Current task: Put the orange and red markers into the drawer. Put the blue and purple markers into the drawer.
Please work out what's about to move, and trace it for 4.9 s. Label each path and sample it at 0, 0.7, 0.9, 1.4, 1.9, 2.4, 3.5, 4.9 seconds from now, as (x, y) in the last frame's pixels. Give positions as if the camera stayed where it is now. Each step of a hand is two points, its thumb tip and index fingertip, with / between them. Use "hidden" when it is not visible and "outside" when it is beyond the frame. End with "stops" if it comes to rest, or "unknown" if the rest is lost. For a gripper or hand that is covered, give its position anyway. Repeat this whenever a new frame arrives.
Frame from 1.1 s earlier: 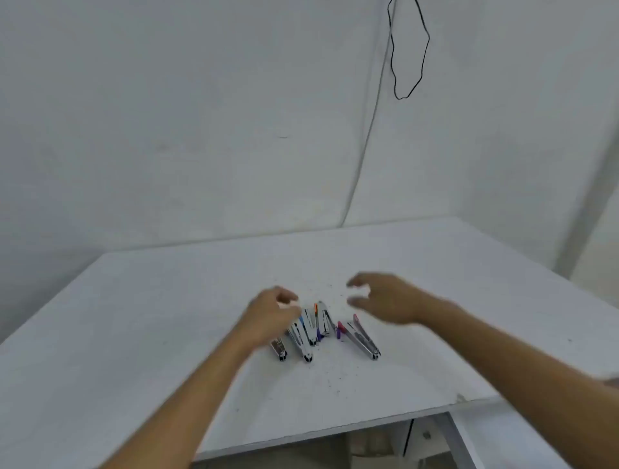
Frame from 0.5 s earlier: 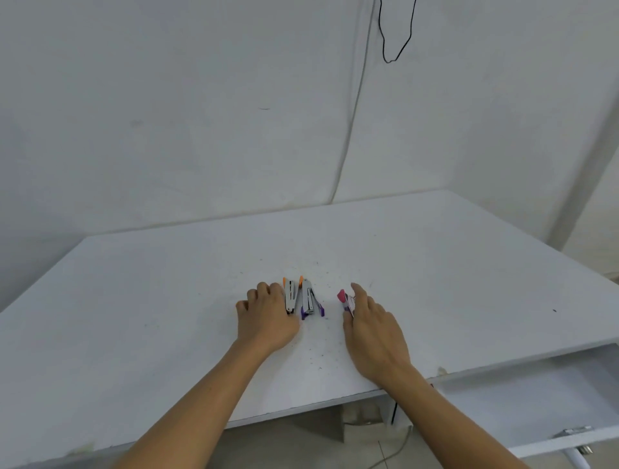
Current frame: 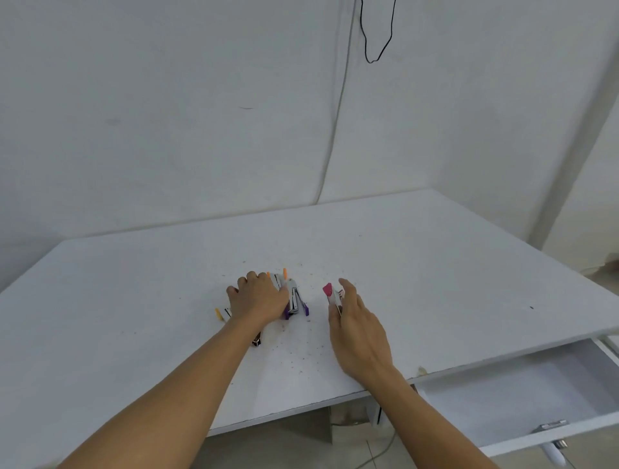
orange-tipped metal stapler: (278, 282) (274, 267) (314, 269) (500, 412) (461, 373) (469, 395) (462, 398) (462, 398)
red-tipped metal stapler: (334, 298) (360, 290) (397, 307) (537, 392) (488, 374) (495, 396) stops
blue-tipped metal stapler: (256, 337) (256, 337) (256, 337) (256, 337) (256, 337) (256, 337) (261, 316) (545, 412)
purple-tipped metal stapler: (296, 300) (296, 300) (296, 300) (296, 300) (296, 300) (296, 300) (296, 300) (538, 370)
left hand: (281, 283)/(266, 289) (268, 274)/(263, 279) (316, 282)/(312, 281) (487, 422)/(480, 411) (456, 407)/(451, 388) (485, 422)/(481, 399) (271, 325)/(259, 311) (526, 410)/(528, 407)
right hand: (334, 301)/(341, 275) (366, 288)/(377, 268) (395, 314)/(393, 298) (560, 416)/(535, 405) (504, 394)/(514, 402) (516, 385)/(504, 387) (287, 311)/(290, 305) (571, 388)/(557, 378)

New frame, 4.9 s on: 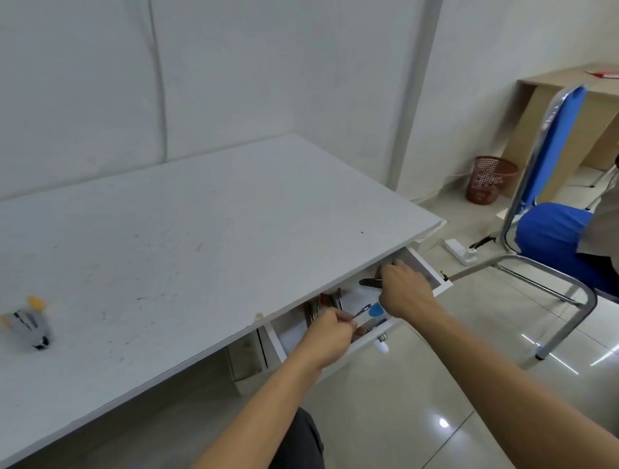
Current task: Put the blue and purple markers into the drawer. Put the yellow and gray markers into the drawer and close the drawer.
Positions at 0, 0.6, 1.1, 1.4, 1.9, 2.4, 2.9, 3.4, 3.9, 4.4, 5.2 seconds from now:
blue-tipped metal stapler: (367, 317) (364, 297) (375, 309) (375, 309) (375, 309) (375, 309) (375, 309) (375, 309) (375, 309) (375, 309) hidden
purple-tipped metal stapler: (373, 283) (380, 280) (385, 284) (387, 287) (387, 287) (387, 287) (387, 287) (387, 287) (387, 287) (387, 287) hidden
yellow-tipped metal stapler: (28, 324) (28, 324) (28, 324) (28, 324) (28, 324) (43, 319) (203, 285) (370, 298) (355, 295) (352, 304) hidden
white desk drawer: (355, 309) (355, 309) (355, 309) (355, 309) (355, 309) (355, 309) (355, 309) (355, 309) (355, 309) (355, 309) (328, 307)
left hand: (354, 320)/(356, 318) (359, 309)/(363, 308) (355, 321)/(360, 319) (249, 325)/(252, 321) (9, 369)/(5, 363) (8, 385)/(15, 363) (159, 336)/(166, 307) (329, 310)/(333, 267) (336, 300)/(342, 256) (333, 303)/(337, 259) (309, 298)/(326, 245)
right hand: (391, 291)/(383, 286) (403, 287)/(385, 278) (378, 283)/(362, 280) (296, 272)/(282, 260) (79, 322)/(90, 304) (69, 325)/(44, 315) (218, 279)/(210, 302) (373, 292)/(378, 316) (367, 278)/(368, 289) (360, 355)/(389, 332) (314, 291)/(327, 272)

